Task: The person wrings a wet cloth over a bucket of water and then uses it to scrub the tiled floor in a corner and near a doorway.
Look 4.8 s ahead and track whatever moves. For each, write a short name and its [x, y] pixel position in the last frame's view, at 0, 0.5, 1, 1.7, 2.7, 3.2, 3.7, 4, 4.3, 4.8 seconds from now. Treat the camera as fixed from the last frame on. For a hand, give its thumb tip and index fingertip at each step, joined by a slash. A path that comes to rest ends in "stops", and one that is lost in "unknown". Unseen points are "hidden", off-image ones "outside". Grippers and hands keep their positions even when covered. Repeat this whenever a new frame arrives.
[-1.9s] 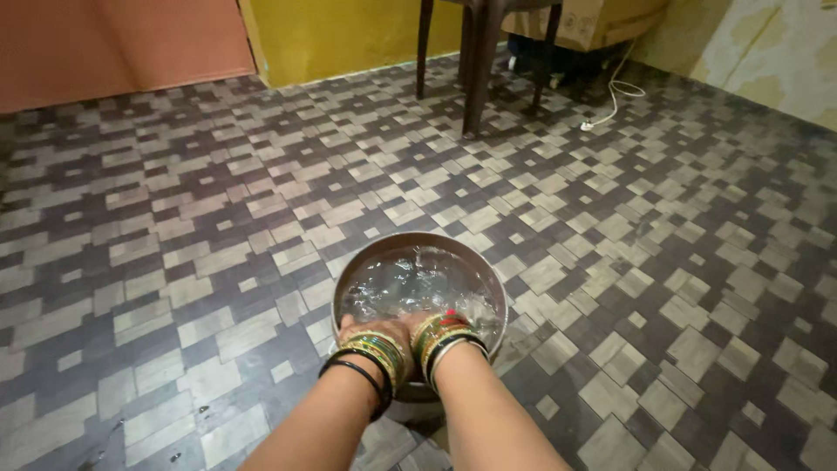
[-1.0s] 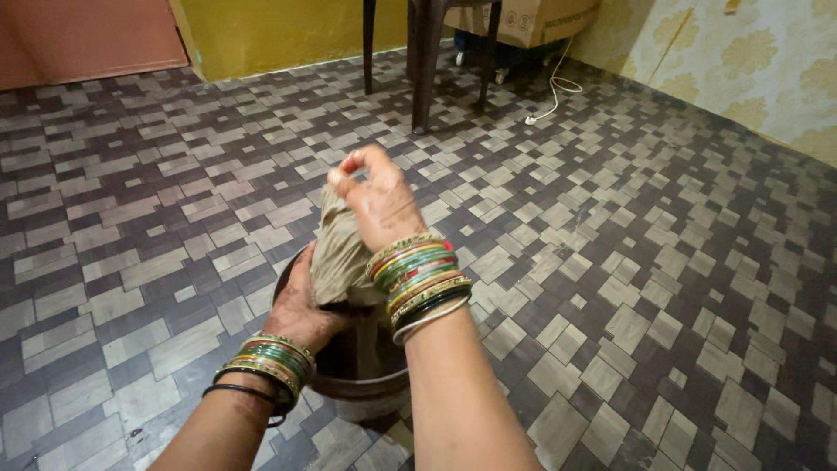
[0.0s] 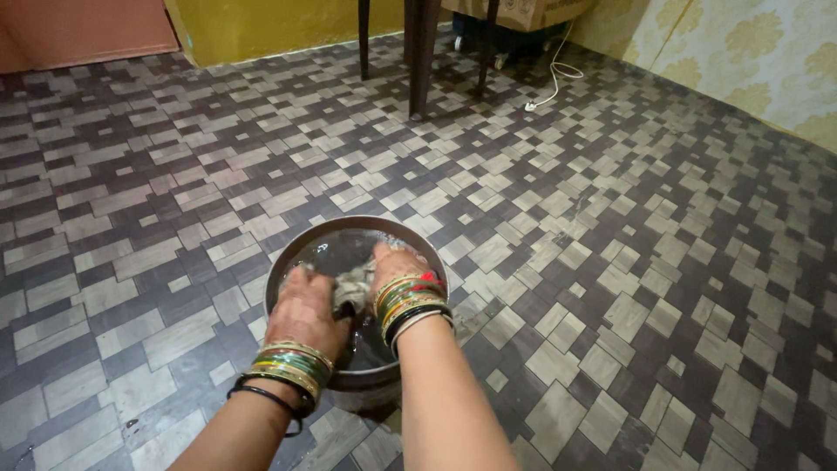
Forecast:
beige cleaning cloth: [353, 289] [365, 296] [326, 213] [363, 264] [340, 211] [328, 222] [327, 214] [327, 229] [344, 219] [378, 224]
left hand: [345, 313]/[327, 279] [379, 338]/[312, 252] [368, 307]/[311, 225] [305, 269]/[309, 260] [323, 197]/[329, 123] [297, 232]/[294, 218] [299, 179]/[317, 179] [322, 189]/[326, 193] [317, 184]/[326, 190] [348, 178]/[357, 152]
right hand: [380, 291]/[383, 258] [401, 284]/[396, 259] [339, 112]/[339, 134] [433, 216]/[440, 230] [399, 194]/[363, 188] [399, 151]/[383, 157] [348, 153]/[352, 151] [334, 167]/[353, 165] [359, 166]/[361, 152] [410, 181]/[353, 201]

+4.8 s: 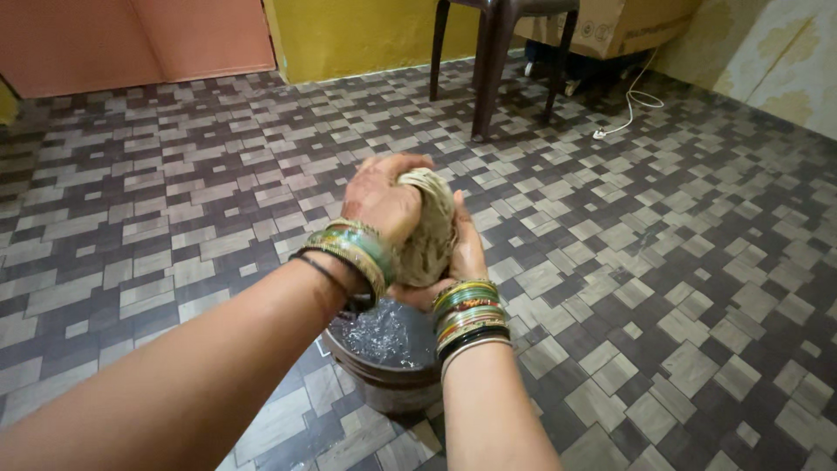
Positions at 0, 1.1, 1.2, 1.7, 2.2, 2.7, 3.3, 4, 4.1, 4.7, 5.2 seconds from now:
beige cleaning cloth: [428, 229] [380, 215] [384, 221] [398, 224] [391, 218] [394, 233] [366, 189] outside outside hidden hidden
left hand: [404, 184]/[416, 162] [361, 179]/[386, 191] [370, 185]/[402, 199] [371, 190]/[401, 206] [366, 173]/[385, 184] [382, 202]/[407, 217] [320, 157]/[335, 166] outside outside unknown
right hand: [462, 192]/[408, 207] [387, 178]/[412, 158] [390, 182]/[411, 161] [404, 194]/[414, 186] [417, 175]/[426, 178] [407, 195]/[405, 189] [400, 164]/[399, 145] outside outside unknown

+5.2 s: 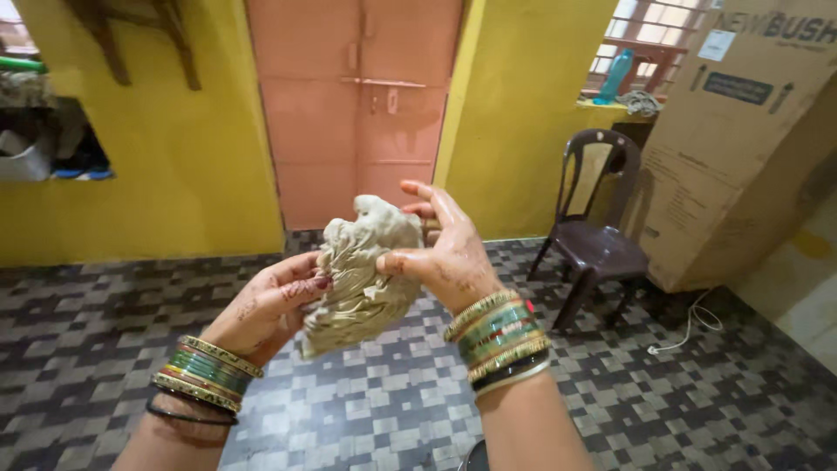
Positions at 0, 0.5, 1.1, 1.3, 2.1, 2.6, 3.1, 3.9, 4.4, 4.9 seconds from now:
beige cleaning cloth: [360, 275] [205, 274] [158, 280] [158, 268] outside outside outside outside outside outside
left hand: [321, 275]/[346, 256] [124, 297]/[133, 284] [45, 279]/[53, 275] [44, 287]/[35, 289] outside outside outside outside outside outside
right hand: [381, 265]/[403, 182] [180, 295]/[204, 200] [203, 242]/[208, 193] [222, 213]/[200, 176] outside outside outside outside outside outside

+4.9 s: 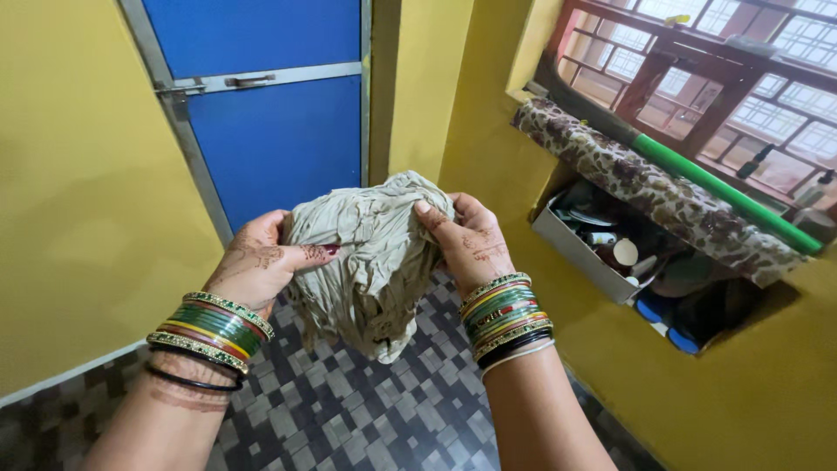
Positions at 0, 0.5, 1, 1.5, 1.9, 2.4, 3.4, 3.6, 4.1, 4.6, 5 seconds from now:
beige cleaning cloth: [366, 262] [407, 218] [406, 193] [417, 195] [422, 242] [422, 242] [412, 281] [414, 290] [414, 302] stops
left hand: [331, 251]/[328, 223] [385, 193]/[380, 166] [381, 156]/[383, 148] [403, 153]/[401, 147] [410, 180]/[395, 179] [398, 215]/[391, 218] [392, 291]/[389, 289] [394, 300]/[394, 293] [391, 296]/[397, 287] [390, 274]/[394, 262] [393, 272]/[394, 261]
right hand: [417, 207]/[422, 215] [459, 165]/[462, 167] [438, 142]/[445, 146] [447, 148]/[454, 152] [460, 171]/[478, 166] [446, 205]/[462, 208] [411, 284]/[426, 280] [412, 294]/[424, 287] [401, 303]/[414, 292] stops

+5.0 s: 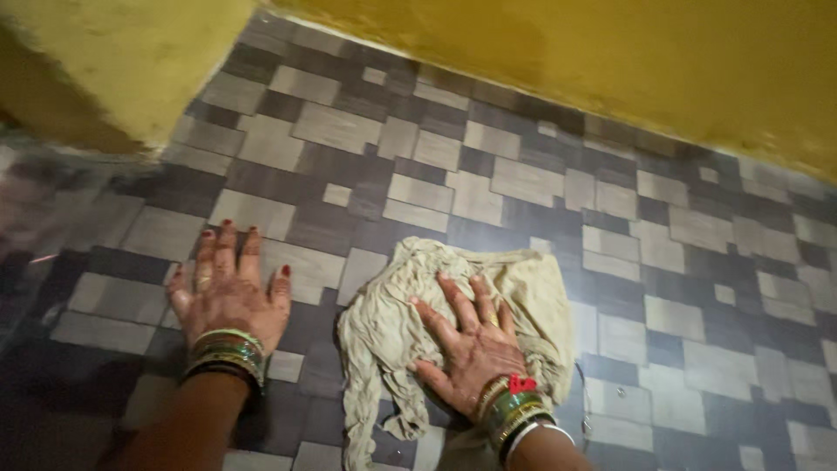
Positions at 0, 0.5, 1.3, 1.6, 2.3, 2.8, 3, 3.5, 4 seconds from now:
beige cleaning cloth: [447, 327] [454, 322] [449, 322] [453, 320] [416, 273] [364, 191] [361, 195] [340, 190] [284, 180]
left hand: [282, 270]/[250, 227] [296, 274]/[250, 226] [271, 259]/[223, 217] [267, 257]/[217, 214] [269, 260]/[216, 215] [265, 258]/[215, 215] [265, 263]/[216, 215] [264, 259]/[215, 213] [261, 259]/[208, 232]
right hand: [418, 366]/[415, 294] [417, 367]/[415, 297] [413, 364]/[412, 295] [411, 371]/[414, 295] [341, 300]/[363, 219] [314, 212]/[306, 151] [312, 210]/[300, 146] [300, 213]/[270, 159] [258, 207]/[182, 204]

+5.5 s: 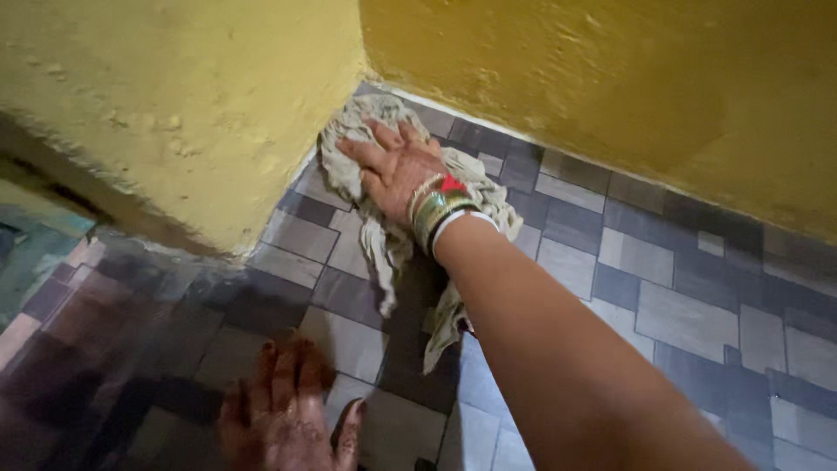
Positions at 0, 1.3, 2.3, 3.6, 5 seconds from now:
beige cleaning cloth: [399, 183] [387, 195] [489, 215] [678, 319] [619, 418]
left hand: [354, 404]/[308, 340] [353, 406]/[306, 342] [354, 403]/[304, 342] [354, 403]/[304, 336] [328, 407]/[305, 337]
right hand: [370, 175]/[340, 141] [347, 211]/[321, 163] [464, 204]/[465, 143] [615, 319]/[682, 260] [592, 447]/[581, 361]

